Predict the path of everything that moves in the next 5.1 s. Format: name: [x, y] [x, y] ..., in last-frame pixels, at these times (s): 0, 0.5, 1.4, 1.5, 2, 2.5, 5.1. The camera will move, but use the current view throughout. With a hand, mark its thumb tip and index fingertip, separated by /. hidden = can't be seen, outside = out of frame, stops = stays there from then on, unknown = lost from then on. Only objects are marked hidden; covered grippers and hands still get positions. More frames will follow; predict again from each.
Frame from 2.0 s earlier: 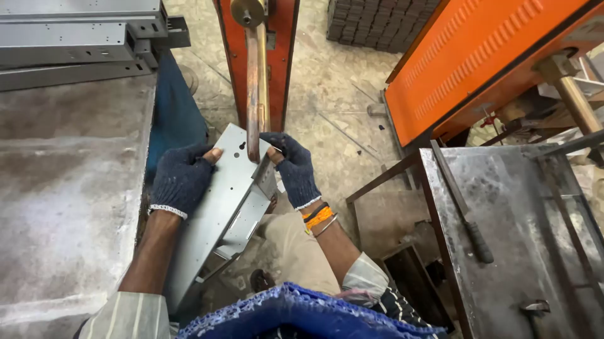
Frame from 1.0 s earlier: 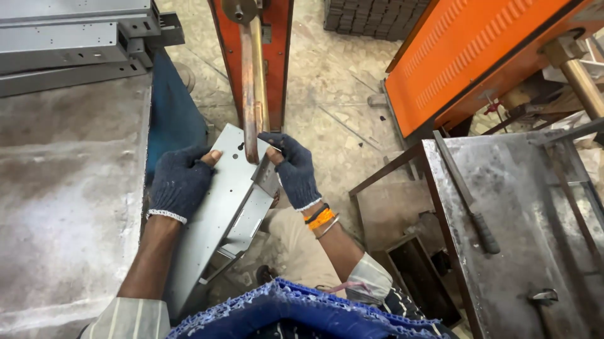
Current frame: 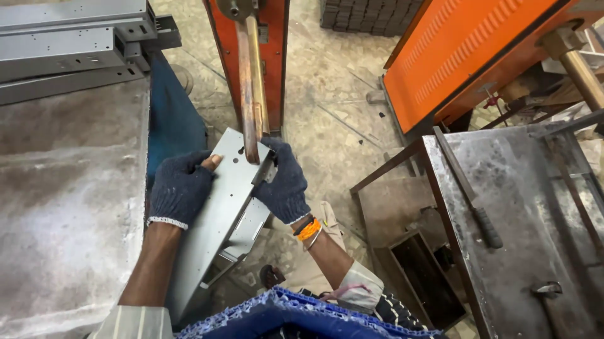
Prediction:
grey sheet-metal frame with keyhole slot: [217, 218] [215, 217] [214, 214] [216, 211] [213, 213] [220, 232] hidden
right hand: [243, 178]/[265, 140] [242, 181]/[266, 145] [243, 178]/[265, 142] [244, 180]/[264, 142] [249, 180]/[264, 141] [257, 185]/[261, 140] [451, 238]/[445, 236]

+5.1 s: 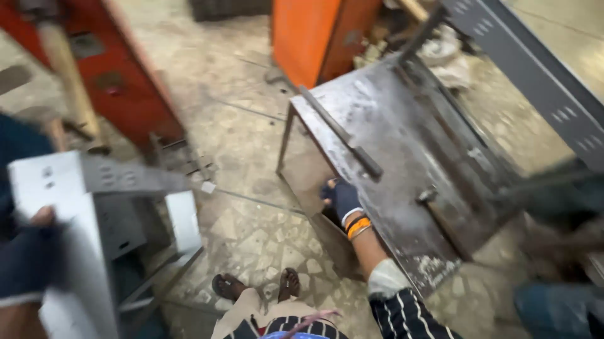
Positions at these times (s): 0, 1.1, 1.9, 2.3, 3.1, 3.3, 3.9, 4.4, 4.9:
grey sheet-metal frame with keyhole slot: hidden [48, 300] [63, 306] [104, 266] [164, 249] [164, 249] [121, 270] [81, 303] [64, 308]
small hammer with wooden handle: [444, 224] [444, 224] [444, 224] [444, 224] [338, 211] [283, 222] [189, 249] [156, 243] [151, 223]
right hand: [328, 182]/[324, 182] [92, 253]/[92, 259] [130, 238]/[120, 243] [306, 191]/[300, 184] [331, 201]/[332, 189] [264, 194]/[263, 185] [157, 224]/[155, 208] [142, 204]/[137, 210] [142, 182]/[137, 176]

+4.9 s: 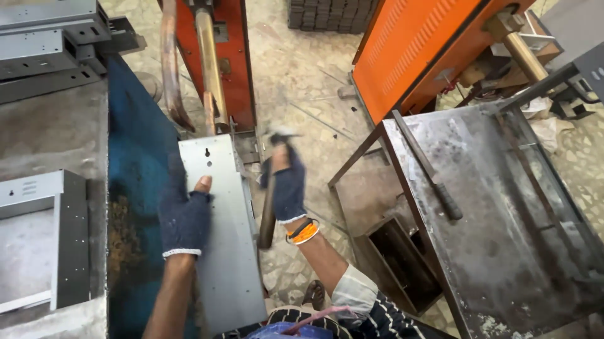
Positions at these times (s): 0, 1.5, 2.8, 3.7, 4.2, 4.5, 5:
grey sheet-metal frame with keyhole slot: [223, 234] [207, 223] [191, 225] [188, 229] [197, 225] [202, 216] [195, 211]
small hammer with wooden handle: [273, 188] [256, 181] [253, 163] [250, 203] [280, 204] [394, 154] [427, 140]
left hand: [206, 177]/[179, 153] [197, 174]/[174, 152] [194, 172]/[172, 145] [190, 169]/[176, 150] [192, 168]/[179, 150] [191, 167]/[173, 147] [293, 251]/[282, 241]
right hand: [275, 151]/[266, 146] [273, 144]/[259, 144] [227, 150]/[228, 133] [260, 170]/[250, 169] [277, 168]/[275, 169] [379, 166]/[382, 161] [409, 156]/[421, 150]

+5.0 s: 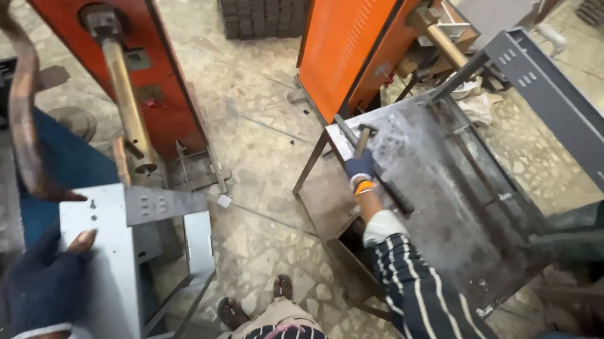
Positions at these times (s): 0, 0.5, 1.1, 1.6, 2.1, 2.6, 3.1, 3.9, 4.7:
grey sheet-metal frame with keyhole slot: [123, 268] [109, 274] [76, 288] [67, 284] [47, 290] [53, 281] [52, 279] [11, 293] [16, 309]
left hand: [249, 284]/[235, 275] [96, 237]/[77, 224] [88, 218]/[63, 218] [71, 219]/[61, 234] [60, 218]/[48, 238] [67, 210]/[56, 230] [62, 209]/[52, 228] [45, 211]/[32, 234] [17, 226]/[15, 263]
right hand: [352, 162]/[364, 154] [275, 174]/[278, 152] [127, 232]/[146, 188] [126, 226]/[142, 186] [121, 231]/[129, 180] [126, 218]/[135, 170] [128, 217]/[130, 167] [129, 252]/[117, 194] [129, 253]/[102, 203]

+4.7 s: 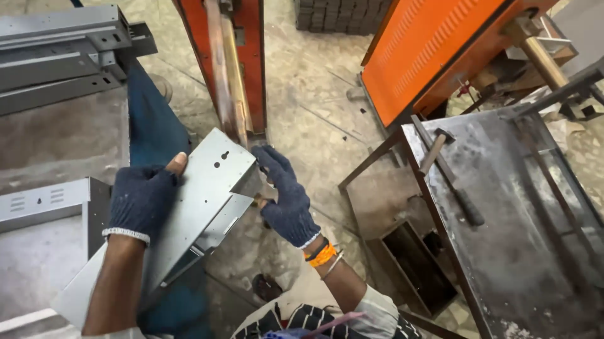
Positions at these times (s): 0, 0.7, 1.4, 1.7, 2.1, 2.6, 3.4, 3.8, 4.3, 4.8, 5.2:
grey sheet-metal frame with keyhole slot: [179, 226] [222, 283] [325, 239] [391, 259] outside outside outside outside outside stops
grey sheet-metal frame with keyhole slot: [42, 250] [42, 250] hidden hidden hidden hidden hidden hidden hidden hidden [170, 191]
left hand: [184, 160]/[171, 191] [220, 234]/[207, 257] [296, 192]/[283, 202] [299, 170]/[311, 169] [416, 170]/[420, 149] [475, 180]/[471, 178] [491, 177]/[487, 178] [474, 180]/[471, 180] [256, 202]/[254, 196] [310, 275]/[301, 267] [259, 241]/[245, 232]
right hand: [262, 201]/[257, 151] [295, 250]/[285, 237] [369, 263]/[381, 255] [411, 297]/[435, 284] [583, 210]/outside [591, 153]/outside outside outside [359, 182]/[356, 174] [338, 214]/[336, 208] [340, 206]/[340, 200]

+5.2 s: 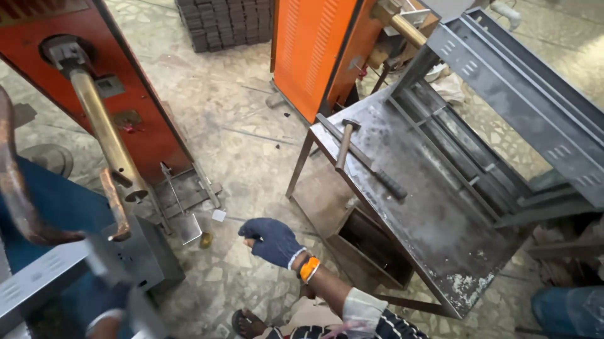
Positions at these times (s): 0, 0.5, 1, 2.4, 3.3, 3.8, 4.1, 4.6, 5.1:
grey sheet-metal frame with keyhole slot: [66, 287] [171, 242] [244, 216] [346, 209] [345, 206] [330, 207] [310, 209] [300, 218] [291, 223]
left hand: [195, 297]/[175, 295] [238, 211]/[227, 210] [226, 201]/[223, 202] [303, 179]/[291, 146] [316, 173]/[296, 145] [299, 180]/[283, 152] [279, 185]/[258, 165] [260, 209]/[238, 203] [267, 195]/[266, 189]
right hand: [245, 243]/[244, 236] [248, 214]/[246, 203] [246, 202]/[237, 190] [358, 185]/[354, 197] [339, 199]/[370, 142] [319, 209]/[324, 152] [299, 216]/[300, 157] [278, 226]/[281, 169] [334, 175]/[333, 169]

